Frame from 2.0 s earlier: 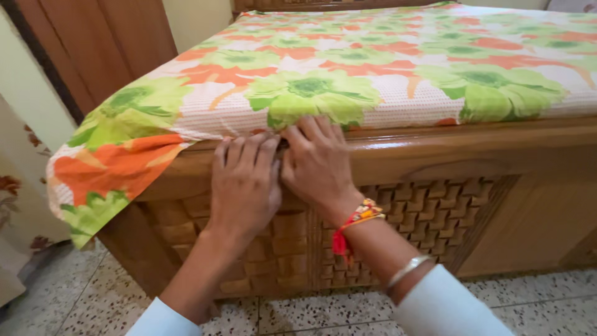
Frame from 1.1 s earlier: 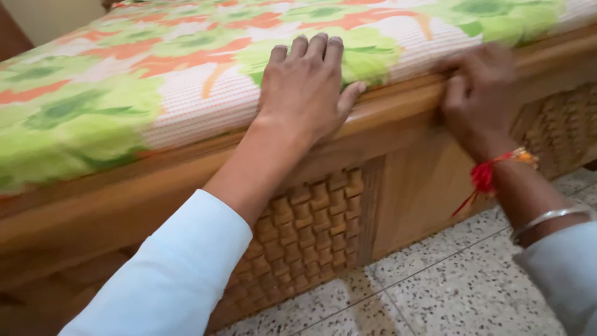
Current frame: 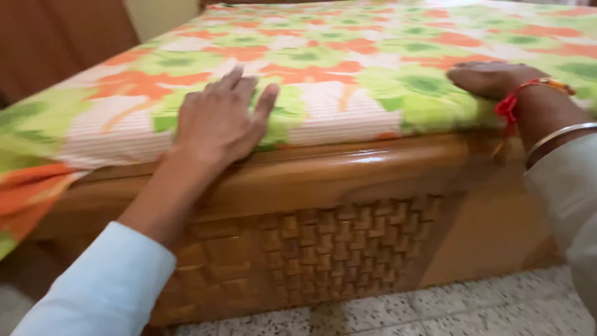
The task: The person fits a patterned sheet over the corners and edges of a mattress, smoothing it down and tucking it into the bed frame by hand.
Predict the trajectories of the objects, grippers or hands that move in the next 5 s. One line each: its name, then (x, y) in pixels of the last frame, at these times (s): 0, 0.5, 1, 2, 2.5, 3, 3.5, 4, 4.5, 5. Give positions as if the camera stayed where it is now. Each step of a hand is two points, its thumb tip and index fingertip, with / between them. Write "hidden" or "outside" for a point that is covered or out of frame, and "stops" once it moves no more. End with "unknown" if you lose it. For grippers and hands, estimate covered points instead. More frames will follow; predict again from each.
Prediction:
green and orange floral bedsheet: (317, 70) (245, 61) (207, 70) (102, 68) (97, 75) (67, 94) (108, 70) (106, 70) (87, 76) (70, 84)
left hand: (277, 91)/(254, 78) (191, 153)/(165, 113) (110, 192)/(89, 172) (47, 236)/(30, 205) (25, 217)/(0, 188) outside (36, 197)/(10, 176) (19, 182)/(21, 168) (18, 188)/(26, 166) (12, 216)/(8, 175)
right hand: (445, 78)/(448, 66) (263, 89)/(263, 74) (228, 89)/(238, 78) (67, 114)/(79, 100) (86, 115)/(101, 103) (40, 179)/(44, 131) (83, 158)/(40, 141) (83, 146)/(43, 127) (75, 190)/(47, 166) (66, 191)/(61, 168)

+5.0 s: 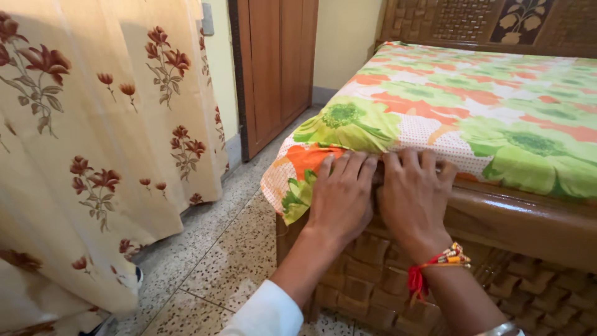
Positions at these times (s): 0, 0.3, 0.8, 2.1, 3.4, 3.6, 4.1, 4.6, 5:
green and orange floral bedsheet: (457, 107) (459, 106) (466, 107) (470, 108) (449, 104) (447, 97) (454, 106) (464, 102) (460, 101)
left hand: (364, 184)/(372, 157) (369, 162)/(372, 155) (354, 148)/(352, 140) (361, 173)/(365, 159) (320, 150)/(317, 149) (320, 148)/(316, 148) (340, 147)/(318, 139) (384, 170)/(380, 159) (388, 163)/(381, 163)
right hand: (392, 177)/(391, 160) (396, 186)/(391, 159) (391, 175)/(389, 155) (385, 164)/(381, 167) (368, 110)/(359, 98) (372, 109)/(373, 97) (368, 100)/(352, 93) (431, 159)/(419, 153) (422, 163)/(433, 131)

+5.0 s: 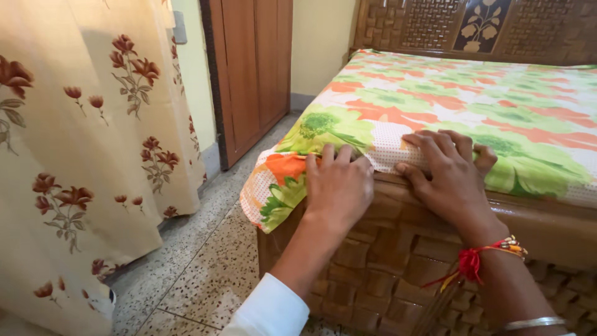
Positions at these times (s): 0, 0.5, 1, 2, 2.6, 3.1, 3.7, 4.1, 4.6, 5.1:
green and orange floral bedsheet: (434, 110) (442, 115) (441, 111) (402, 103) (397, 69) (440, 76) (459, 66) (427, 69) (392, 75) (397, 82)
left hand: (370, 171)/(363, 171) (360, 176)/(363, 159) (373, 182)/(367, 169) (307, 159)/(299, 167) (302, 144)/(295, 158) (312, 159)/(305, 172) (314, 162)/(301, 174) (314, 164)/(302, 178) (311, 165)/(302, 181) (317, 175)/(313, 191)
right hand: (402, 169)/(410, 139) (414, 165)/(399, 147) (391, 161)/(376, 139) (361, 114)/(362, 102) (348, 124)/(352, 114) (425, 130)/(433, 120) (385, 128)/(385, 120) (374, 119)/(377, 110) (341, 130)/(346, 123) (370, 141)/(381, 136)

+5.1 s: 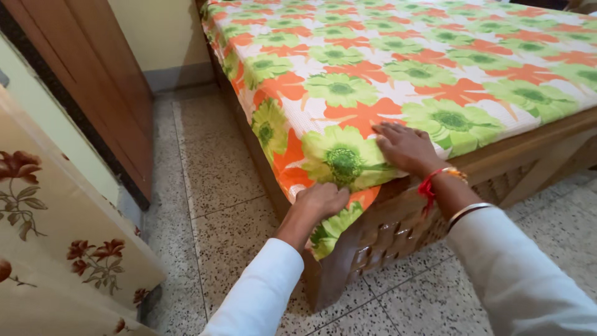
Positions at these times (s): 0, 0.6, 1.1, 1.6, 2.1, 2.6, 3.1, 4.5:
green and orange floral bedsheet: (382, 75) (401, 78) (404, 67) (403, 70) (409, 65) (415, 66) (417, 70) (395, 67)
left hand: (344, 188)/(333, 198) (367, 219)/(337, 197) (331, 190)/(326, 185) (315, 203)/(323, 196) (357, 201)/(361, 194) (362, 194)/(352, 191) (393, 210)/(372, 190) (312, 180)/(312, 166)
right hand: (376, 137)/(372, 124) (370, 203)/(354, 152) (363, 192)/(354, 150) (365, 186)/(356, 151) (363, 182)/(352, 149) (371, 177)/(358, 151) (385, 180)/(360, 151) (366, 180)/(365, 145)

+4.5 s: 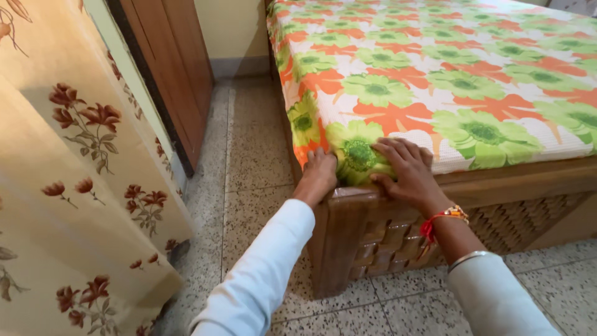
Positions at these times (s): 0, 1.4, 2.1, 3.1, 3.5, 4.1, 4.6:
green and orange floral bedsheet: (420, 75) (435, 73) (439, 81) stops
left hand: (327, 173)/(330, 160) (326, 200)/(334, 191) (402, 208)/(400, 184) (412, 207)/(414, 184) (429, 198)/(425, 186) (417, 214)/(411, 184) (413, 209)/(402, 186)
right hand: (373, 178)/(378, 145) (374, 173)/(393, 148) (443, 172)/(431, 157) (433, 182)/(423, 176) (474, 194)/(464, 174) (470, 191)/(460, 177) (432, 188)/(426, 176)

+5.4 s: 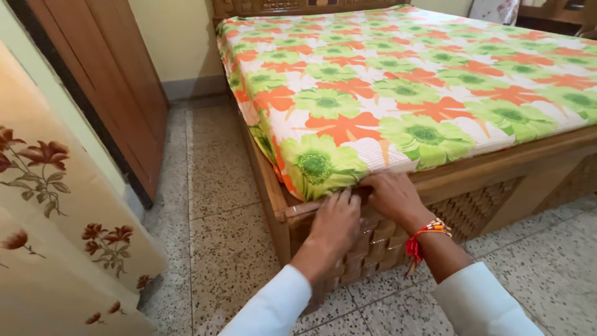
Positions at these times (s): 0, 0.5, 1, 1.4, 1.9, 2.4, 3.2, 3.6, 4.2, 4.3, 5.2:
green and orange floral bedsheet: (373, 84) (374, 83) (381, 84) (373, 84) (359, 76) (336, 72) (338, 75) (338, 68) (311, 58) (309, 66) (296, 61)
left hand: (360, 219)/(353, 200) (339, 188)/(331, 160) (325, 168)/(312, 147) (324, 158)/(283, 153) (318, 158)/(283, 162) (322, 158)/(285, 160) (315, 160)/(288, 141) (317, 155)/(290, 137) (296, 147)/(280, 146) (283, 142)/(270, 141) (245, 144)/(247, 150)
right hand: (373, 192)/(362, 184) (367, 192)/(362, 178) (359, 198)/(352, 185) (362, 179)/(359, 174) (352, 139)/(357, 124) (315, 143)/(318, 124) (368, 129)/(381, 109) (360, 119)/(369, 109) (294, 113)/(292, 97) (308, 107)/(310, 90) (323, 114)/(329, 109)

